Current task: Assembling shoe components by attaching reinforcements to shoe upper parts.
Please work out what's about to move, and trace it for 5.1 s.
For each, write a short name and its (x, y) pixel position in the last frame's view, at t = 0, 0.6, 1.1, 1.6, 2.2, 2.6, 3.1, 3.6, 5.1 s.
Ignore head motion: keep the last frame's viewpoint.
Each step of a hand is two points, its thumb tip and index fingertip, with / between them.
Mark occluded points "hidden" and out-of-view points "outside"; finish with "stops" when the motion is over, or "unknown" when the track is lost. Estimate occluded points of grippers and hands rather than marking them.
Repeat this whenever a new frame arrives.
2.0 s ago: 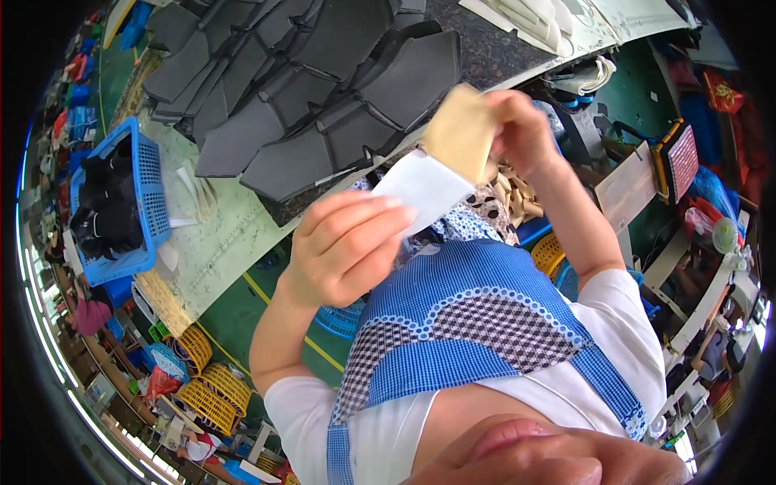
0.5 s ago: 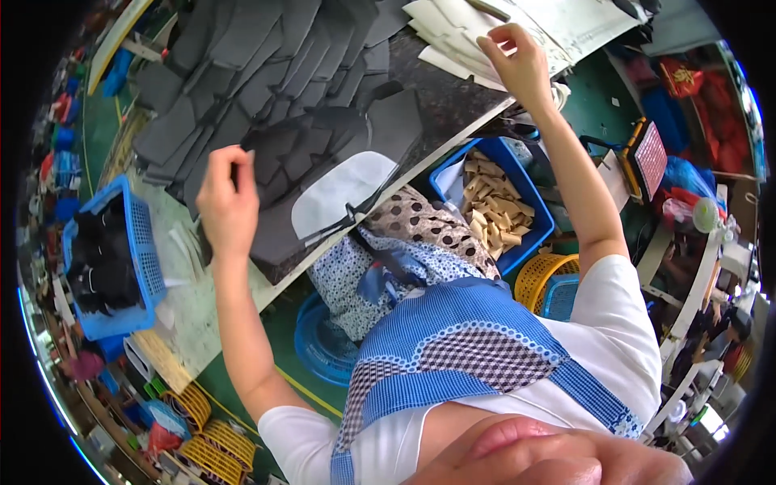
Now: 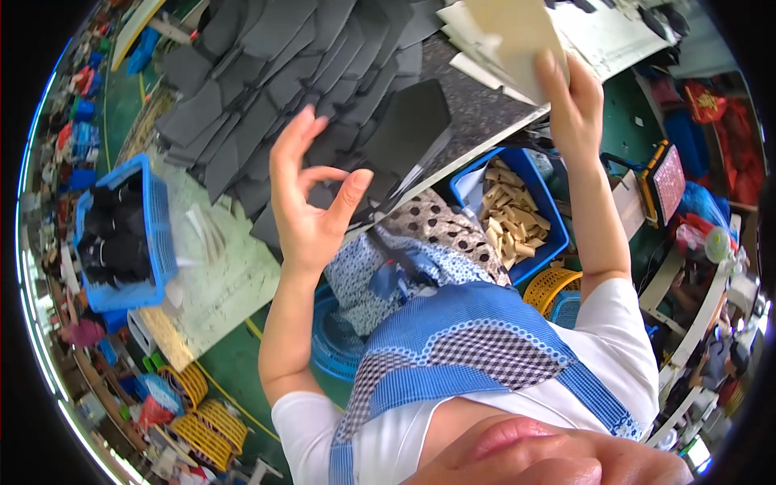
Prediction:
white reinforcement piece: (515, 36) (397, 243) (426, 245) (378, 178) (378, 172) (368, 179) hidden hidden hidden
white reinforcement piece: hidden hidden hidden hidden hidden (495, 40) (497, 47) (383, 193) (376, 188)
left hand: (362, 165)/(337, 120) (393, 226)/(383, 176) (394, 293)/(387, 298) (343, 211)/(324, 216) (387, 232)/(375, 193) (248, 96)/(233, 78) (378, 211)/(377, 191) (369, 178)/(360, 157) (345, 205)/(327, 209)
right hand: (525, 73)/(516, 66) (412, 228)/(415, 234) (516, 143)/(508, 154) (409, 181)/(425, 160) (404, 164)/(446, 138) (508, 74)/(518, 80) (510, 47)/(517, 43) (434, 192)/(427, 175) (417, 183)/(427, 169)

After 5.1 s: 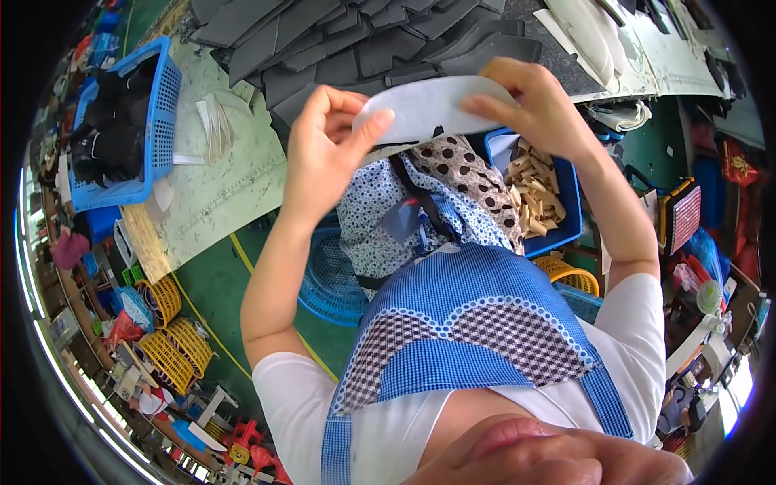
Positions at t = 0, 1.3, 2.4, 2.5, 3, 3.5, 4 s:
white reinforcement piece: (430, 109) (477, 103) hidden hidden hidden hidden hidden
white reinforcement piece: hidden (575, 19) (472, 215) (479, 217) (506, 217) (450, 240) (425, 104)
left hand: (390, 118)/(364, 121) (400, 125)/(418, 97) (488, 213)/(484, 178) (493, 216)/(502, 170) (478, 189)/(500, 174) (419, 249)/(390, 244) (385, 110)/(363, 113)
right hand: (472, 118)/(482, 108) (588, 38)/(593, 39) (503, 205)/(506, 209) (511, 194)/(510, 206) (508, 186)/(507, 208) (558, 171)/(560, 186) (456, 106)/(477, 89)

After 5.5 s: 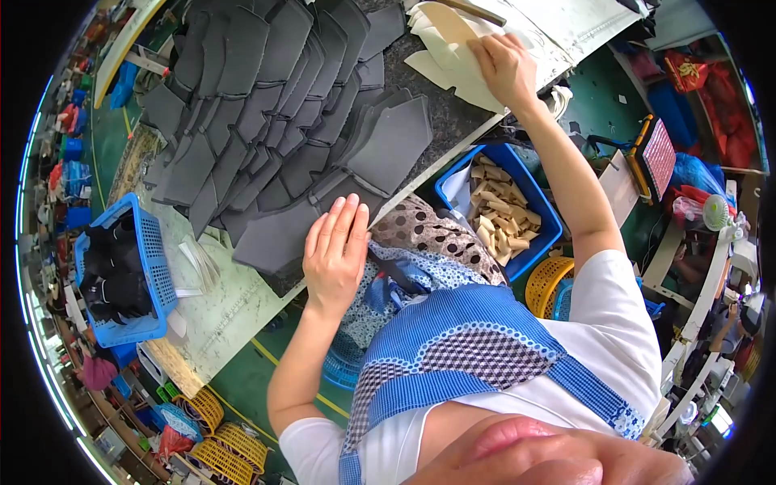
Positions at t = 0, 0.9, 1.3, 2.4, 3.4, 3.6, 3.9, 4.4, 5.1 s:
white reinforcement piece: (458, 55) (380, 269) (409, 267) (335, 192) (362, 184) (362, 184) (362, 184) (362, 184) hidden
white reinforcement piece: hidden hidden hidden hidden (391, 81) (279, 268) (318, 311) (392, 266) (292, 216)
left hand: (370, 236)/(360, 208) (391, 256)/(381, 217) (379, 306)/(373, 319) (383, 248)/(357, 197) (344, 223)/(314, 179) (346, 207)/(341, 194) (370, 242)/(352, 197) (379, 313)/(374, 326) (310, 208)/(295, 215)
right hand: (475, 47)/(482, 47) (402, 247)/(407, 258) (498, 159)/(499, 174) (373, 176)/(406, 150) (447, 101)/(450, 93) (379, 210)/(380, 197) (386, 240)/(387, 244) (487, 141)/(478, 152) (359, 162)/(379, 139)

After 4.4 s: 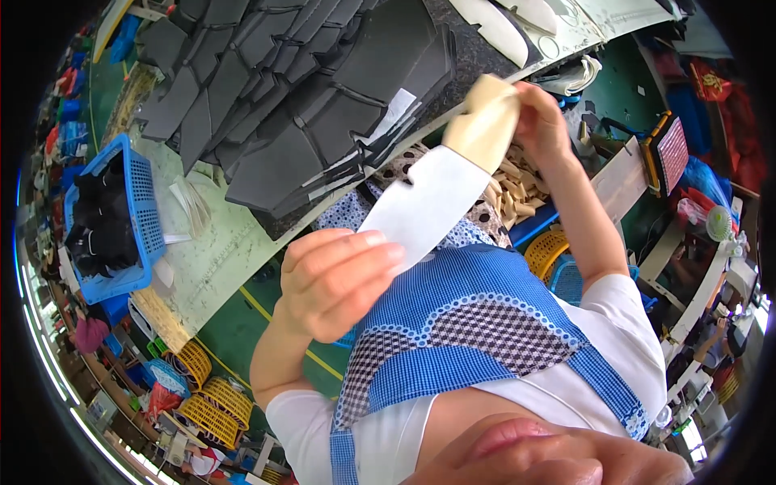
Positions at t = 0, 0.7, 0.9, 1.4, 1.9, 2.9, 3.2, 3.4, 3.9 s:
white reinforcement piece: (424, 206) (307, 132) (304, 120) (339, 136) (339, 136) hidden hidden hidden hidden
black shoe upper piece: hidden hidden hidden hidden (338, 115) (301, 124) stops
white reinforcement piece: hidden hidden hidden hidden (505, 2) (415, 113) (411, 127) (407, 146) (447, 203)
left hand: (389, 264)/(384, 278) (320, 139)/(302, 147) (313, 146)/(281, 138) (268, 70)/(255, 44) (364, 159)/(369, 125) (403, 96)/(397, 92) (415, 110)/(386, 85) (412, 137)/(381, 99) (456, 201)/(448, 123)
right hand: (519, 98)/(508, 108) (383, 94)/(406, 74) (378, 102)/(406, 80) (466, 21)/(485, 33) (526, 37)/(533, 22) (491, 36)/(486, 17) (439, 95)/(435, 99) (435, 118)/(431, 121) (460, 156)/(460, 168)

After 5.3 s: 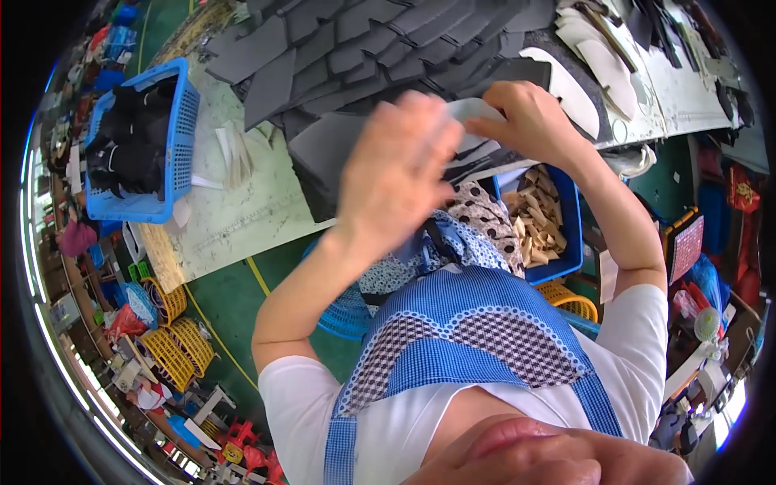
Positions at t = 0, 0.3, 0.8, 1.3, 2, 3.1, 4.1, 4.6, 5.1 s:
white reinforcement piece: (467, 121) (442, 133) (442, 133) hidden hidden hidden hidden hidden hidden
black shoe upper piece: hidden hidden (380, 59) (418, 116) (418, 116) (418, 116) hidden hidden hidden
white reinforcement piece: (567, 90) (567, 90) (560, 81) (508, 167) (503, 242) (431, 141) (489, 148) stops
black shoe upper piece: hidden hidden hidden hidden hidden hidden (431, 121) (424, 106) (424, 106)
stack of cream reinforcement pieces: hidden hidden hidden hidden hidden (599, 61) (599, 61) (590, 55) (563, 158)
left hand: (441, 180)/(422, 132) (333, 29)/outside (412, 123)/(418, 96) (480, 152)/(467, 143) (458, 273)/(459, 279) (420, 167)/(397, 140) (432, 185)/(457, 147) (455, 175)/(444, 115) (572, 171)/(558, 160)
right hand: (468, 123)/(503, 115) (519, 109)/(548, 122) (566, 104)/(581, 97) (521, 171)/(518, 130) (565, 157)/(547, 159) (467, 137)/(495, 127) (606, 85)/(622, 85) (611, 75)/(615, 64) (576, 173)/(566, 190)

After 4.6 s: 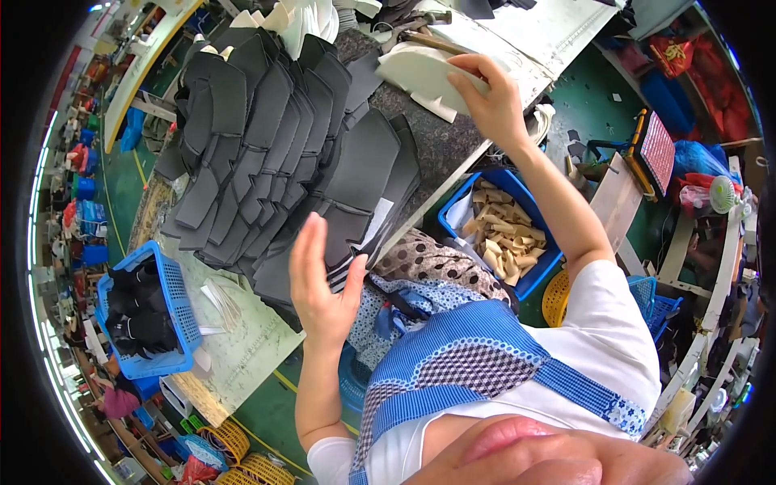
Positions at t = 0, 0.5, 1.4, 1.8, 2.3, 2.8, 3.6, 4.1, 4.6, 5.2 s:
stack of cream reinforcement pieces: (427, 75) (440, 188) (411, 148) (411, 44) (433, 82) stops
white reinforcement piece: hidden hidden (455, 110) (536, 103) (523, 139) (429, 249) (378, 328) (330, 235) (341, 227) (346, 224)
left hand: (363, 256)/(322, 220) (445, 197)/(442, 190) (427, 134)/(414, 117) (410, 62)/(418, 45) (496, 131)/(483, 126) (428, 220)/(415, 204) (361, 331)/(342, 339) (319, 247)/(309, 260) (371, 262)/(355, 236) (242, 204)/(241, 179)
right hand: (454, 77)/(453, 63) (462, 191)/(455, 214) (461, 125)/(451, 130) (545, 109)/(531, 113) (538, 150)/(523, 161) (445, 216)/(442, 221) (489, 209)/(493, 211) (363, 204)/(387, 179) (386, 195)/(417, 162) (456, 85)/(467, 76)

